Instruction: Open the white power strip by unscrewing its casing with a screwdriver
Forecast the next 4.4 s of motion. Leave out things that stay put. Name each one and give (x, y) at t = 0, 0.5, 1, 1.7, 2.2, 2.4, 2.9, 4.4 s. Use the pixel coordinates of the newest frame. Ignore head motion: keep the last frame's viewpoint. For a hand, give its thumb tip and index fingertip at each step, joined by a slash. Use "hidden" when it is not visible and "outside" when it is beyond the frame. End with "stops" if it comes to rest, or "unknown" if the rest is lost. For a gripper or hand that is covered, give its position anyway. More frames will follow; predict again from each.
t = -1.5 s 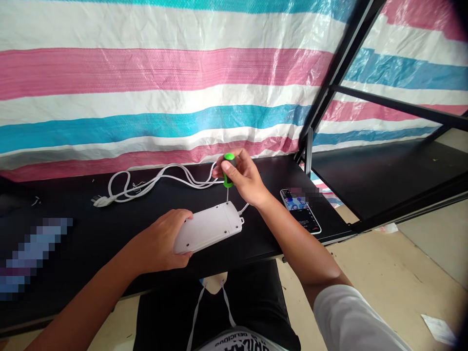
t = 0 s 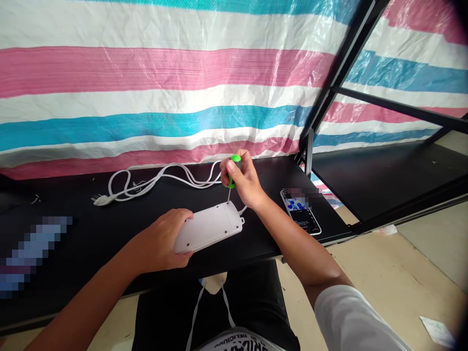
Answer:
white power strip socket body with cord: (205, 240) (205, 240) (205, 240) (205, 240) (205, 240) (204, 240) (195, 239) (195, 242)
left hand: (186, 249)/(192, 218) (186, 249)/(192, 218) (186, 249)/(191, 217) (186, 249)/(192, 218) (185, 247)/(192, 217) (196, 244)/(203, 212) (224, 233)/(225, 203) (221, 241)/(223, 211)
right hand: (231, 160)/(236, 162) (230, 158)/(224, 163) (238, 153)/(226, 160) (229, 158)/(220, 161) (237, 154)/(222, 155) (239, 152)/(225, 155) (240, 151)/(227, 155) (234, 155)/(223, 168)

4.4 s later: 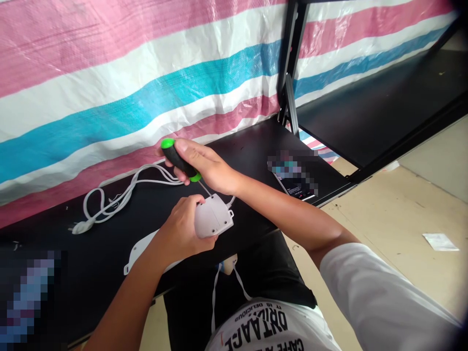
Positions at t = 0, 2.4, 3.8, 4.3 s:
green and black screwdriver: (185, 167) (185, 151) (197, 155) (184, 151)
white power strip back cover: (179, 237) (180, 207) (183, 210) (184, 212)
white power strip socket body with cord: (181, 245) (158, 215) (154, 222) (146, 228)
left hand: (212, 234)/(204, 204) (212, 203)/(209, 177) (214, 212)/(210, 177) (218, 216)/(205, 161)
right hand: (171, 139)/(170, 160) (184, 120)/(183, 144) (192, 105)/(209, 140) (166, 111)/(192, 136)

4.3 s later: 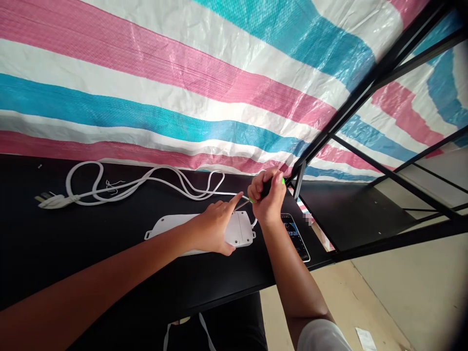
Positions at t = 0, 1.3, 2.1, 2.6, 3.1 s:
green and black screwdriver: (262, 192) (248, 183) (273, 187) (248, 187) (244, 187)
white power strip back cover: (201, 233) (200, 232) (210, 219) (207, 223) (210, 219)
white power strip socket body with cord: (201, 243) (210, 240) (217, 239) stops
left hand: (231, 250)/(243, 195) (232, 243)/(239, 201) (232, 230)/(235, 187) (226, 234)/(230, 187) (200, 244)/(212, 200)
right hand: (279, 170)/(266, 183) (263, 165)/(245, 172) (263, 168)/(264, 179) (235, 189)/(236, 191) (233, 190)/(238, 192)

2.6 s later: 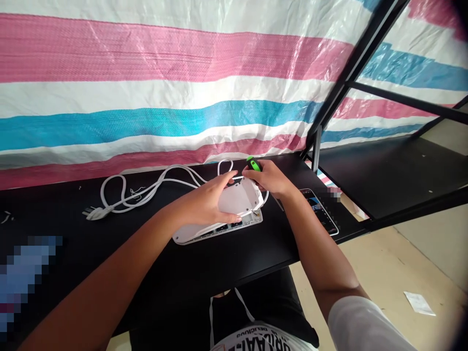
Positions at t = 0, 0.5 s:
left hand: (240, 218)/(236, 172) (219, 230)/(223, 188)

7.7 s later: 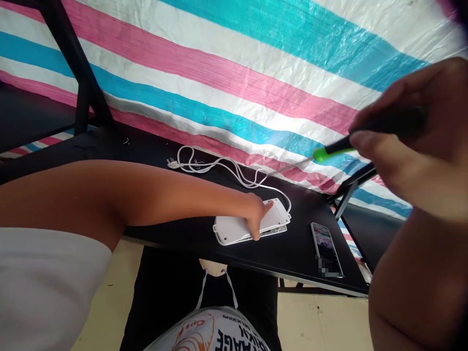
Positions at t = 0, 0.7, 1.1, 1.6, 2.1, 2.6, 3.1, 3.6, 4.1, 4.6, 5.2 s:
green and black screwdriver: (344, 145) (211, 179) (205, 179) (196, 174) (193, 181) (199, 185) (201, 185) (197, 180) (201, 184) (228, 142) (285, 175)
white power strip back cover: (250, 221) (231, 222) (231, 224) (231, 225) (232, 223) (232, 224) (233, 224) (233, 224) (233, 224) (236, 215) (204, 177)
white power strip socket body with cord: (254, 233) (235, 241) (233, 243) (233, 243) (234, 242) (234, 245) (234, 244) (234, 244) (234, 245) (236, 229) (236, 229)
left hand: (254, 246)/(275, 200) (225, 245)/(257, 210) (225, 248)/(256, 211) (227, 246)/(253, 211) (230, 242)/(249, 212) (228, 244)/(251, 214) (228, 242)/(249, 213) (226, 242)/(250, 213) (227, 243)/(250, 213) (230, 233)/(253, 201) (207, 179)/(221, 174)
right hand: (316, 196)/(298, 175) (213, 172)/(209, 161) (209, 173)/(204, 162) (193, 165)/(191, 160) (185, 171)/(180, 165) (184, 173)/(193, 161) (200, 178)/(192, 167) (198, 184)/(170, 163) (205, 179)/(190, 169) (242, 138)/(230, 131) (294, 171)/(295, 176)

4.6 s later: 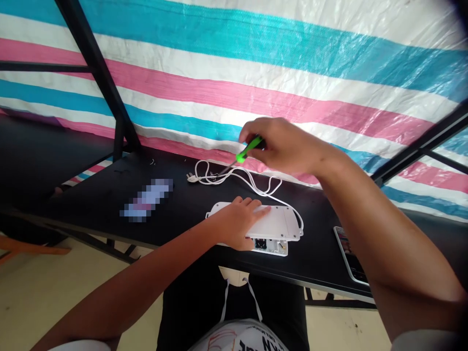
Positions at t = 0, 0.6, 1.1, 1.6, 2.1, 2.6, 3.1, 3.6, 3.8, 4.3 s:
green and black screwdriver: (243, 155) (299, 179) (289, 197) (285, 200) (277, 206) (291, 205) stops
white power strip back cover: (254, 221) (221, 188) (205, 203) (202, 209) (208, 206) (209, 202) (214, 202) (211, 199) (215, 197) (213, 202)
white power strip socket body with cord: (256, 244) (256, 244) (256, 244) (256, 244) (256, 244) (256, 234) (275, 225) stops
left hand: (250, 239)/(270, 207) (225, 189)/(236, 183) (214, 181)/(218, 195) (216, 187)/(212, 190) (202, 219)/(193, 196) (202, 218)/(198, 195) (204, 216)/(205, 192) (203, 213)/(205, 188) (206, 211)/(209, 186) (201, 216)/(205, 191)
right hand: (255, 150)/(243, 145) (308, 174)/(310, 179) (298, 193)/(298, 197) (294, 197)/(294, 201) (283, 208)/(283, 207) (259, 262)/(257, 222) (287, 242)/(279, 214) (287, 239)/(280, 213) (286, 239)/(280, 213) (293, 239)/(283, 213)

